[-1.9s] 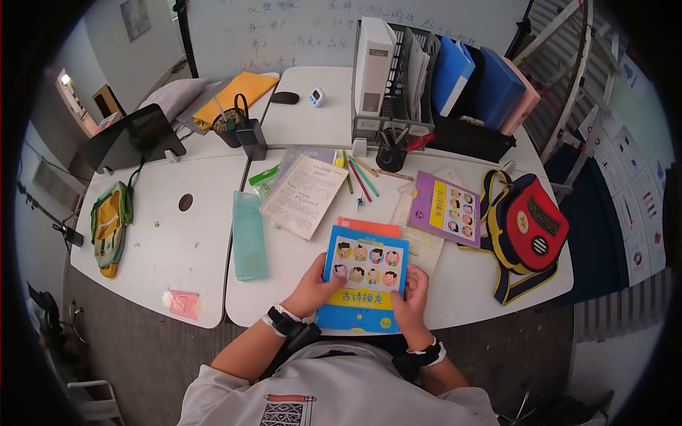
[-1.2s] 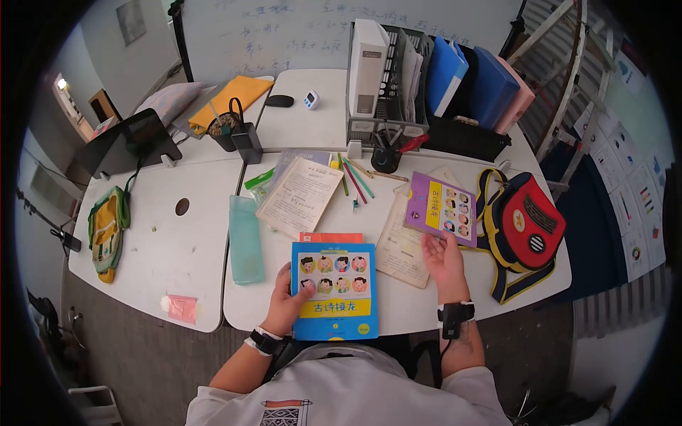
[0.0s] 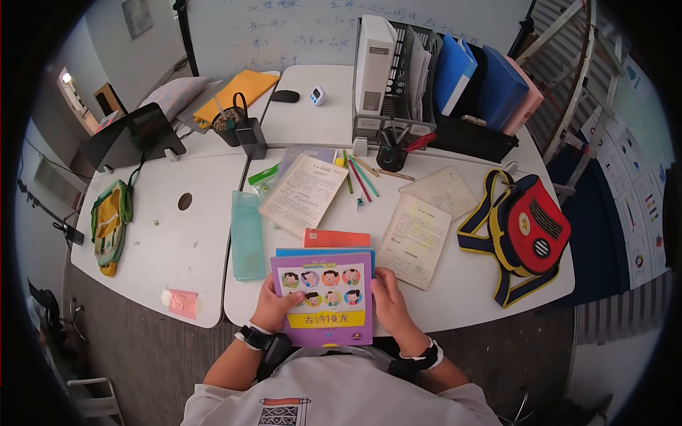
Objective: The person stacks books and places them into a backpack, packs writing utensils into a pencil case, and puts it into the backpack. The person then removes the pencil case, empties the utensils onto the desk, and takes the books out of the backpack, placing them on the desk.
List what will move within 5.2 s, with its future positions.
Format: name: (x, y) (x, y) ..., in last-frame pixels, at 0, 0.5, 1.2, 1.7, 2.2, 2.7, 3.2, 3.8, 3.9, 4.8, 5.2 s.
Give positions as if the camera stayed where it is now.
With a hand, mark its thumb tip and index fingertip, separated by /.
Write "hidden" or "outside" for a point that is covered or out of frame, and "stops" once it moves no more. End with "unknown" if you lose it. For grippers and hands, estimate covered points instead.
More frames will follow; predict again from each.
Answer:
blue picture book: (325, 253) (318, 255) (315, 239) (343, 273) hidden hidden hidden hidden hidden hidden hidden
purple picture book: (324, 299) (317, 301) (317, 251) (334, 287) (362, 272) (367, 276) hidden hidden hidden hidden hidden
orange and blue book: (337, 240) (389, 267) (317, 301) (328, 309) (323, 277) (327, 281) (290, 264) stops
worn book with yellow highlighting: (413, 241) (413, 241) (413, 241) (413, 241) (410, 240) (413, 236) (330, 271) (328, 277) (329, 277) hidden hidden
worn book with faded cream page: (443, 191) (443, 191) (443, 191) (443, 191) (443, 191) (443, 191) (443, 191) (427, 187) (428, 186) (303, 265) (305, 280)
left hand: (304, 294)/(298, 271) (298, 293)/(292, 272) (309, 295)/(293, 267) (321, 310)/(302, 287) (309, 276)/(309, 263) (314, 279)/(305, 269) (317, 283)/(304, 270) (318, 289)/(303, 269) (319, 289)/(304, 270) (314, 284)/(300, 268) (316, 291)/(301, 270)
right hand: (372, 280)/(371, 274) (409, 260)/(411, 244) (340, 288)/(349, 262) (358, 302)/(383, 267) (422, 259)/(453, 235) (433, 244)/(432, 232) (406, 248)/(419, 231) (451, 192)/(452, 196) (444, 191)/(444, 196) (355, 285)/(351, 279) (353, 210)/(351, 203)

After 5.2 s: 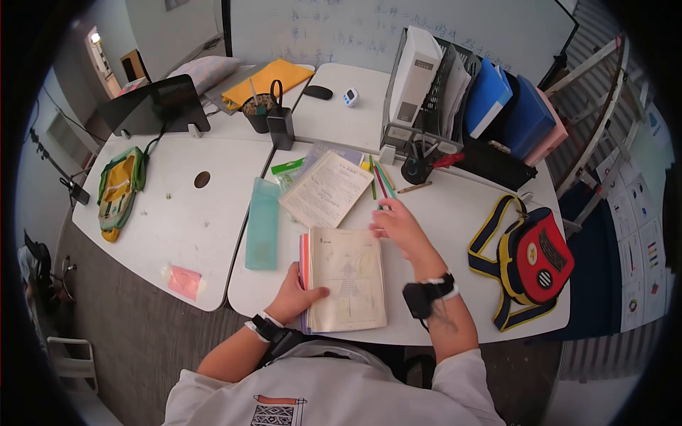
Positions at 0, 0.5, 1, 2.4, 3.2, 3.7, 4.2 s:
worn book with faded cream page: (347, 279) (335, 282) (322, 283) hidden hidden hidden hidden
worn book with dense printed text: (327, 191) (322, 190) (329, 183) (341, 284) (320, 317) hidden hidden
lavender notebook: (325, 151) (325, 151) (325, 151) (318, 169) (354, 273) (361, 287) (360, 291)
left hand: (328, 291)/(313, 267) (326, 291)/(314, 270) (327, 291)/(313, 271) (323, 282)/(314, 269) (319, 277)/(314, 267) (331, 304)/(318, 259) (335, 310)/(305, 253)
right hand: (376, 216)/(375, 208) (334, 201)/(338, 195) (349, 178)/(365, 170) (336, 169)/(344, 168) (383, 296)/(380, 277) (368, 298)/(395, 260) (373, 302)/(403, 255)

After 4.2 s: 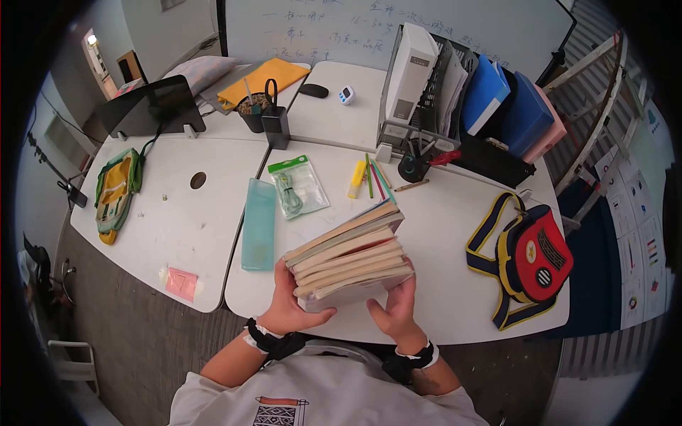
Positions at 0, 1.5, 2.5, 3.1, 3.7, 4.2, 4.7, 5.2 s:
lavender notebook: (356, 292) (353, 293) (504, 325) (561, 381) (485, 323) (508, 308) hidden hidden
red and navy backpack: (536, 255) (500, 249) (489, 221) (483, 253) (497, 246) (484, 238) (492, 256) (476, 259)
left hand: (331, 311)/(300, 253) (332, 309)/(323, 280) (468, 327)/(464, 274) (452, 302)/(479, 282) (516, 216)/(514, 212) (522, 267)/(526, 256) (508, 324)/(520, 317) (403, 278)/(419, 271)
right hand: (370, 302)/(400, 255) (452, 296)/(460, 293) (485, 351)/(484, 309) (534, 348)/(526, 319) (500, 341)/(491, 323) (510, 322)/(510, 308) (484, 305)/(493, 291) (497, 292)/(511, 281)

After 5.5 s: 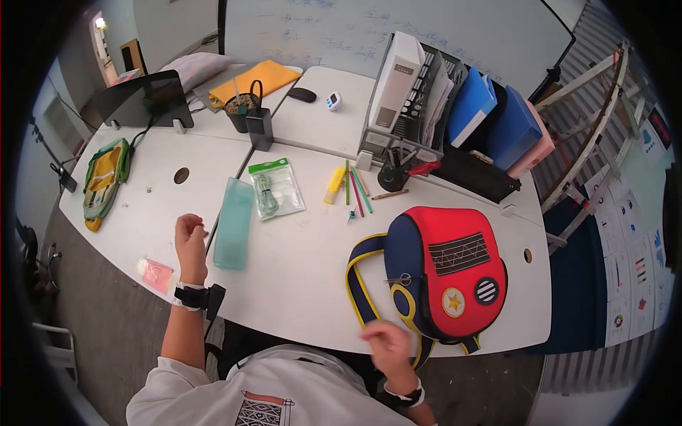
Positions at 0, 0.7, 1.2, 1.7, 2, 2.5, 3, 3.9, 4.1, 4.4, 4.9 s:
red and navy backpack: (448, 273) (477, 270) stops
translucent teal pencil case: (233, 224) (256, 240) (291, 283) (289, 289) (289, 289) (287, 288) (305, 281) (305, 273) stops
bunch of colored pencils: (357, 189) (357, 189) (352, 179) (354, 182) (364, 200) (376, 220) (311, 288) (294, 289) stops
pair of wooden pencils: (380, 192) (380, 192) (380, 192) (380, 192) (380, 192) (380, 192) (380, 192) (380, 192) (380, 192) (380, 192) (356, 181)
left hand: (203, 230)/(203, 219) (281, 295)/(286, 261) (314, 322)/(326, 287) (234, 287)/(239, 280) (223, 273)/(227, 261) (250, 283)/(255, 268) (281, 296)/(284, 258) (285, 298)/(284, 254) (286, 295)/(284, 253) (282, 284)/(282, 252) (281, 285)/(283, 253)
right hand: (373, 336)/(372, 330) (421, 255)/(430, 248) (347, 198)/(361, 190) (361, 200)/(365, 191) (376, 220)/(380, 210) (387, 244)/(394, 234) (338, 306)/(339, 287) (320, 296)/(315, 293) (328, 298)/(319, 296) (382, 225)/(375, 214) (367, 192)/(366, 186)

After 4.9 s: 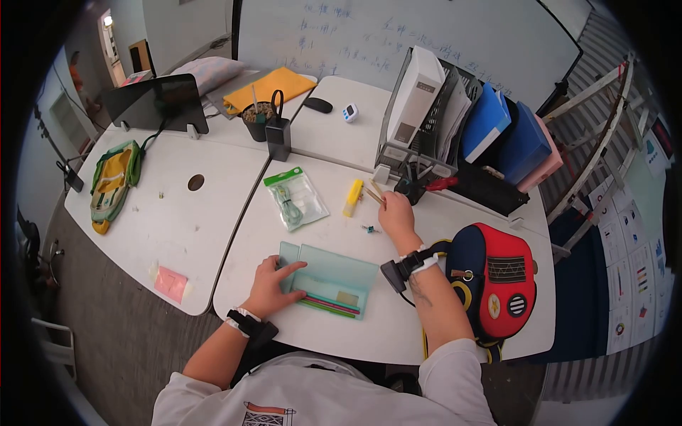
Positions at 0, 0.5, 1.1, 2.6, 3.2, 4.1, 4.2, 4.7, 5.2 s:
pair of wooden pencils: (376, 195) (375, 197) (320, 280) (321, 289) (321, 289) hidden hidden hidden hidden
yellow highlighter: (353, 197) (353, 197) (353, 197) (358, 195) (316, 277) stops
small teal binder clips: (370, 229) (370, 229) (370, 229) (370, 229) (370, 229) (370, 229) (370, 229) (368, 232) (312, 290)
left hand: (301, 296)/(304, 265) (302, 296)/(304, 265) (301, 294)/(302, 262) (293, 288)/(299, 263) (291, 287)/(299, 262) (271, 276)/(273, 258) (272, 274)/(276, 258) (275, 268)/(276, 262) (279, 277)/(279, 266)
right hand: (385, 206)/(384, 200) (389, 207)/(389, 202) (338, 294)/(334, 287) (353, 216)/(357, 207) (340, 294)/(337, 288) (331, 307)/(340, 306) (328, 310)/(337, 308) (360, 238)/(368, 225) (310, 297)/(308, 290)

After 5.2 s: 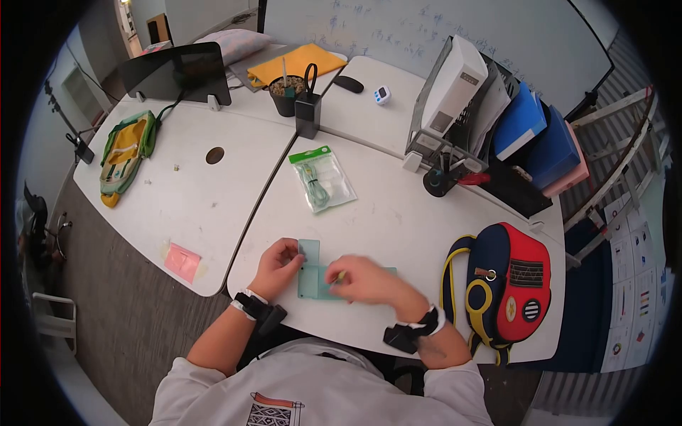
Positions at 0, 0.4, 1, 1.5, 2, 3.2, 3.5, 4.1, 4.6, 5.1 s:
translucent teal pencil case: (343, 281) (346, 282) (345, 281) (345, 282) (349, 290) (387, 260) (442, 272) (548, 355) (519, 321) hidden
yellow highlighter: (357, 275) (357, 275) (357, 275) (357, 275) (367, 289) (438, 277) (516, 298) (557, 370) hidden hidden
small teal binder clips: (338, 279) (304, 279) (305, 279) hidden hidden hidden hidden hidden hidden hidden
clear bag with green cable: (322, 179) (322, 179) (322, 179) (322, 179) (322, 179) (359, 266) (409, 275) (537, 354) (503, 307) hidden
left hand: (301, 261)/(302, 250) (300, 258)/(300, 247) (296, 258)/(299, 248) (314, 291)/(315, 276) (317, 250)/(319, 217) (376, 270)/(381, 250) (436, 287)/(437, 265) (482, 339)/(492, 333) (534, 268)/(553, 260) (485, 284)/(486, 274)
right hand: (334, 286)/(332, 278) (317, 285)/(313, 271) (315, 293)/(313, 291) (383, 276)/(382, 270) (374, 308)/(387, 281) (380, 306)/(420, 287) (443, 318)/(444, 291) (533, 383)/(536, 369) (527, 330)/(525, 319) (515, 333)/(506, 338)

